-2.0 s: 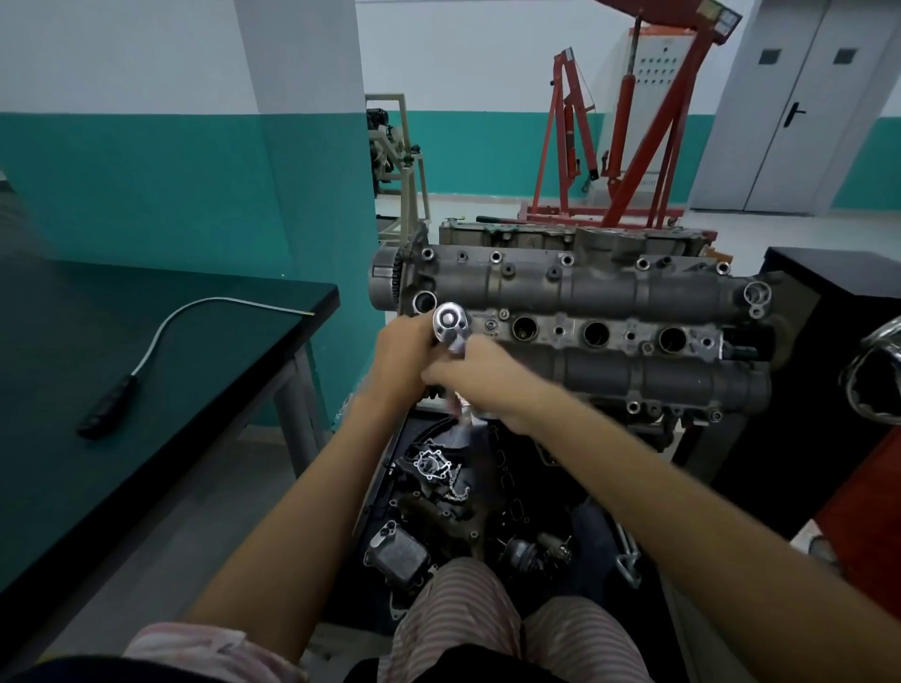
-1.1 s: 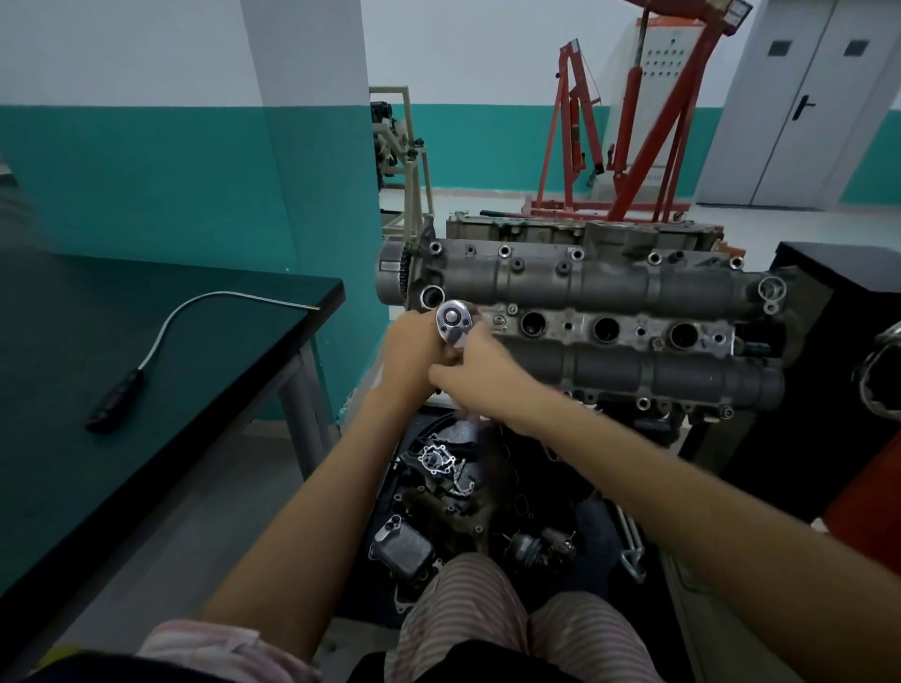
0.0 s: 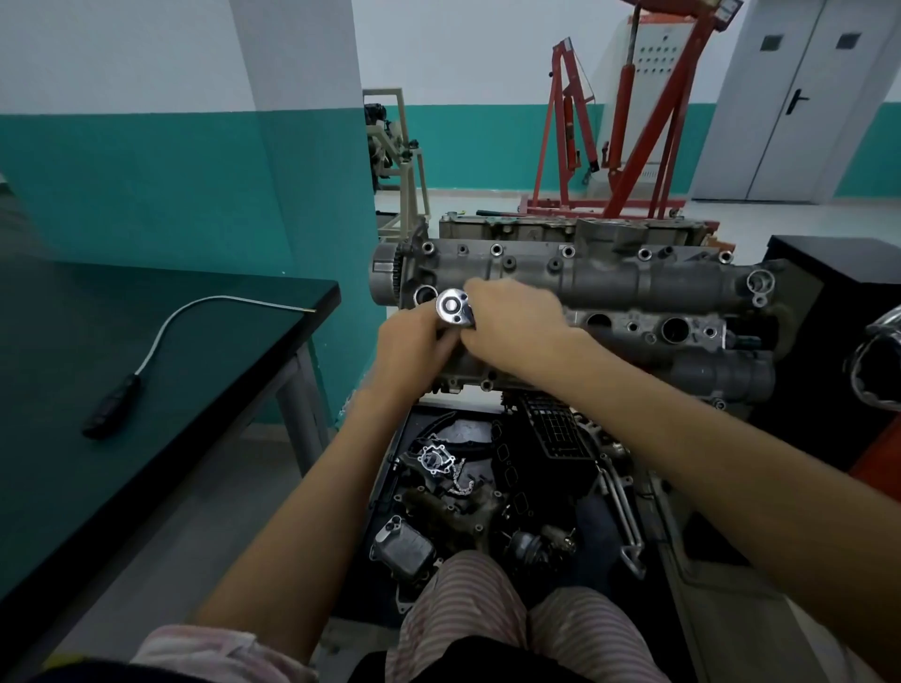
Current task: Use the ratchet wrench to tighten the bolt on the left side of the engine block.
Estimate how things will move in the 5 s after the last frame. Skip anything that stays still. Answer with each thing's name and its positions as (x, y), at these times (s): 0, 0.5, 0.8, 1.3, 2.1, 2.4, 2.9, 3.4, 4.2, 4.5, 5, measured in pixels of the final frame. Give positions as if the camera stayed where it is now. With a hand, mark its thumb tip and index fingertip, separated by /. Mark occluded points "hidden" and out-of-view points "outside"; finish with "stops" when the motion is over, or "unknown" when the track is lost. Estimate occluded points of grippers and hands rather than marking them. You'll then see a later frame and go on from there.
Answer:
chrome ratchet wrench with black grip: (535, 335) (555, 313) (504, 383) (525, 361) (545, 349) (513, 374) (460, 401) (530, 354) (485, 396) (457, 404) (485, 397)
left hand: (452, 327)/(444, 333) (451, 328)/(442, 342) (441, 337)/(439, 349) (447, 329)/(445, 331) (443, 328)/(475, 333) (436, 334)/(448, 348) (442, 329)/(440, 343) (442, 330)/(440, 344) (439, 329)/(437, 342) stops
right hand: (471, 320)/(473, 309) (482, 304)/(480, 296) (445, 341)/(453, 339) (470, 333)/(470, 321) (413, 294)/(461, 331) (416, 298)/(457, 318) (425, 284)/(427, 352) (415, 283)/(456, 346) (421, 287)/(438, 354) (433, 278)/(432, 343) (424, 282)/(439, 354)

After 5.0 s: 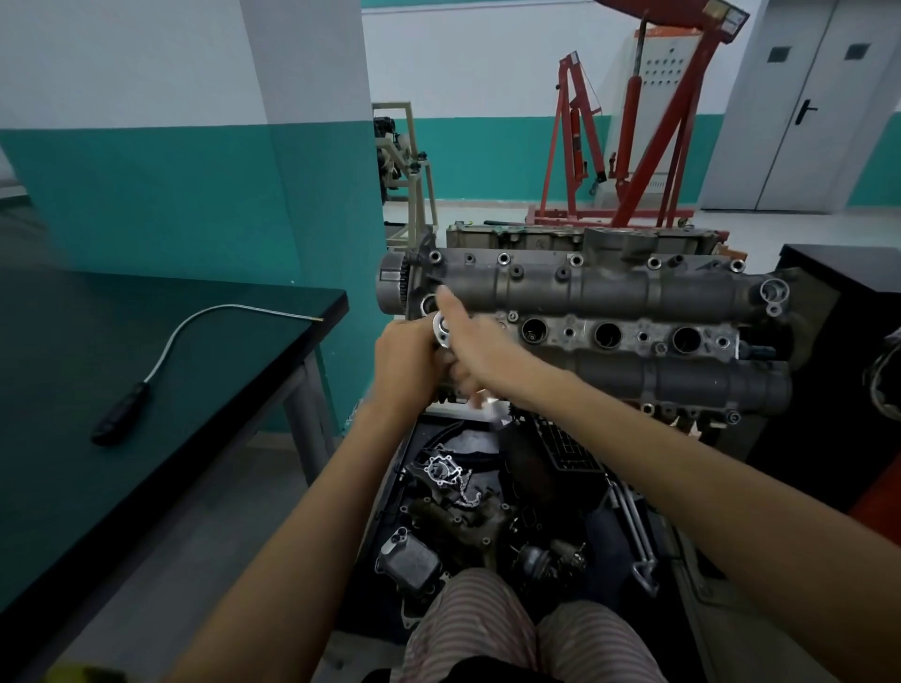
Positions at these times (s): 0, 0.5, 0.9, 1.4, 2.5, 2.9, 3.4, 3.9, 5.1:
chrome ratchet wrench with black grip: (493, 406) (575, 326) (481, 412) (482, 420) (483, 408) (468, 410) (536, 361) (578, 313) (467, 410)
left hand: (451, 340)/(437, 350) (455, 342)/(440, 349) (438, 334)/(442, 347) (436, 337)/(443, 355) (438, 333)/(431, 355) (441, 335)/(435, 350) (453, 339)/(451, 355) (466, 338)/(457, 350) (450, 346)/(443, 353)
right hand: (431, 289)/(446, 363) (420, 294)/(478, 327) (445, 305)/(443, 346) (443, 309)/(447, 339) (424, 287)/(437, 364) (435, 285)/(437, 359) (441, 279)/(466, 343) (462, 265)/(487, 317) (445, 374)/(439, 377)

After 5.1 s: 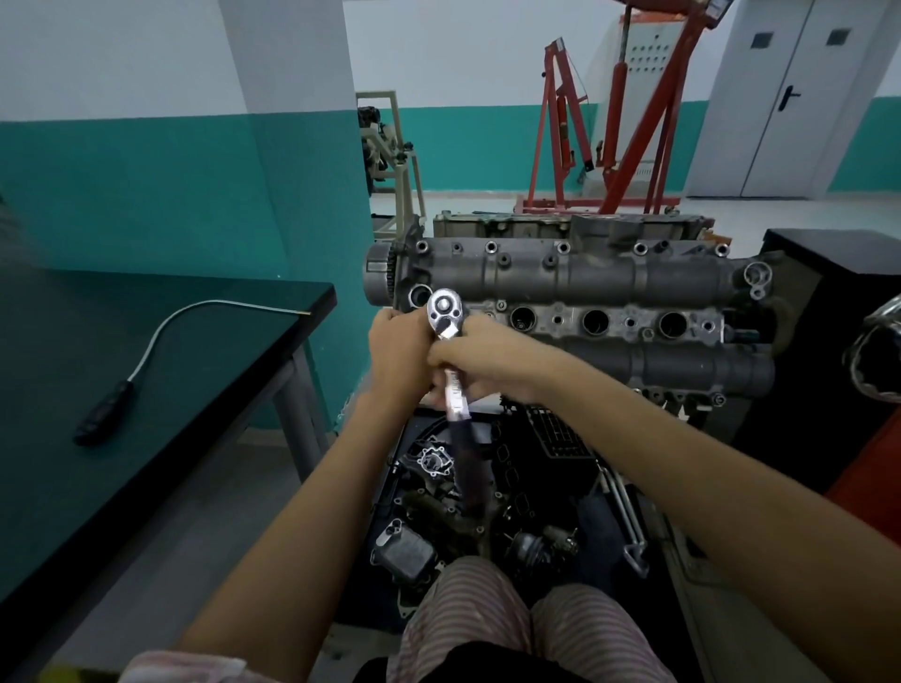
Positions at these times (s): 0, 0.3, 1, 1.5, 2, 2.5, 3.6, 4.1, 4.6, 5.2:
chrome ratchet wrench with black grip: (456, 400) (521, 354) (548, 310) (561, 283) (541, 327) (457, 406) (562, 296) (556, 330) (491, 386) (461, 403)
left hand: (439, 336)/(431, 343) (447, 333)/(441, 340) (450, 312)/(437, 333) (444, 323)/(435, 339) (437, 325)/(426, 344) (429, 327)/(424, 341) (454, 314)/(442, 326) (443, 321)/(437, 329) (444, 321)/(427, 337) (434, 327)/(432, 346)
right hand: (433, 365)/(428, 368) (467, 338)/(471, 324) (489, 307)/(494, 301) (479, 313)/(479, 297) (468, 334)/(471, 309) (432, 385)/(437, 366) (479, 307)/(481, 298) (447, 321)/(471, 315) (437, 342)/(462, 325) (416, 298)/(429, 344)

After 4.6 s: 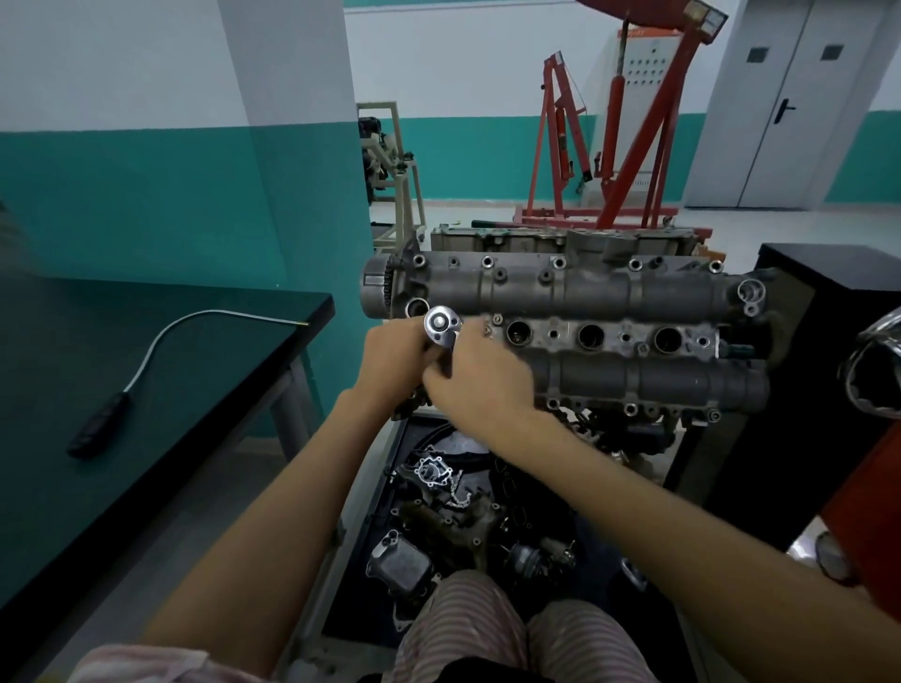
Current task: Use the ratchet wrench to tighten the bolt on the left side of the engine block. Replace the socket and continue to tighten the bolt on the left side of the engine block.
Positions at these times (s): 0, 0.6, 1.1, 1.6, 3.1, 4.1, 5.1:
chrome ratchet wrench with black grip: (486, 401) (456, 419) (459, 426) (505, 313) (506, 253) stops
left hand: (440, 335)/(423, 351) (430, 341)/(428, 360) (435, 334)/(437, 346) (452, 333)/(450, 334) (459, 324)/(442, 324) (450, 326)/(434, 325) (449, 323)/(444, 315)
right hand: (432, 357)/(457, 340) (412, 313)/(424, 359) (425, 314)/(424, 352) (440, 233)/(450, 267) (443, 333)/(451, 328) (443, 336)/(439, 328) (448, 332)/(443, 326)

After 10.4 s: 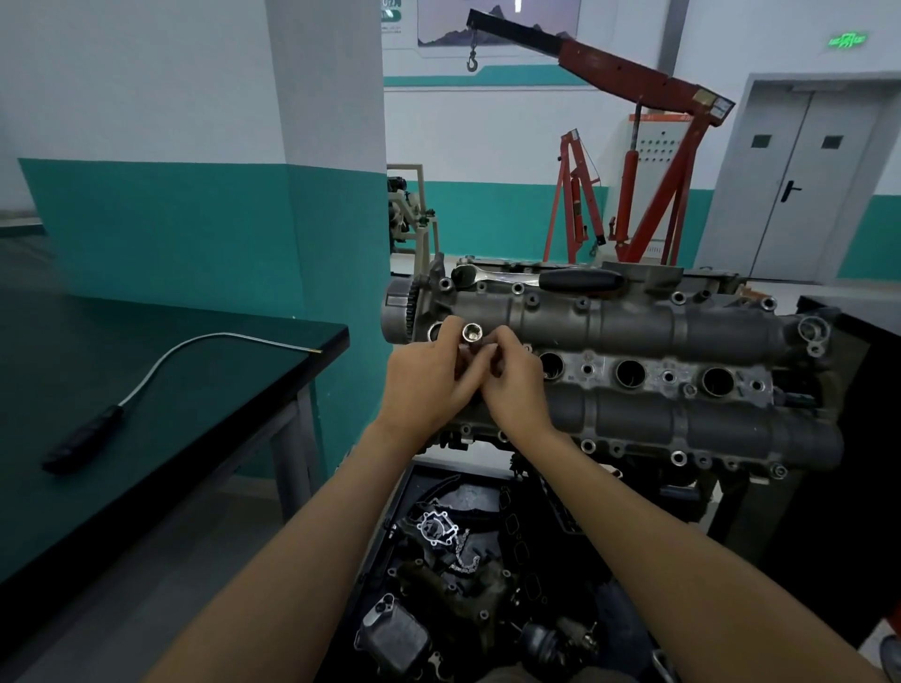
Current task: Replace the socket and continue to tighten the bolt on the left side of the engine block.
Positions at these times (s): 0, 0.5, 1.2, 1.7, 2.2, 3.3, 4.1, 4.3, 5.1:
right hand: (468, 354)/(476, 358) (470, 356)/(479, 363) (466, 355)/(470, 354) (466, 358)/(473, 358) (473, 360)/(468, 353) (469, 356)/(466, 327) (470, 353)/(460, 340) (468, 356)/(480, 359) (475, 357)/(466, 349)

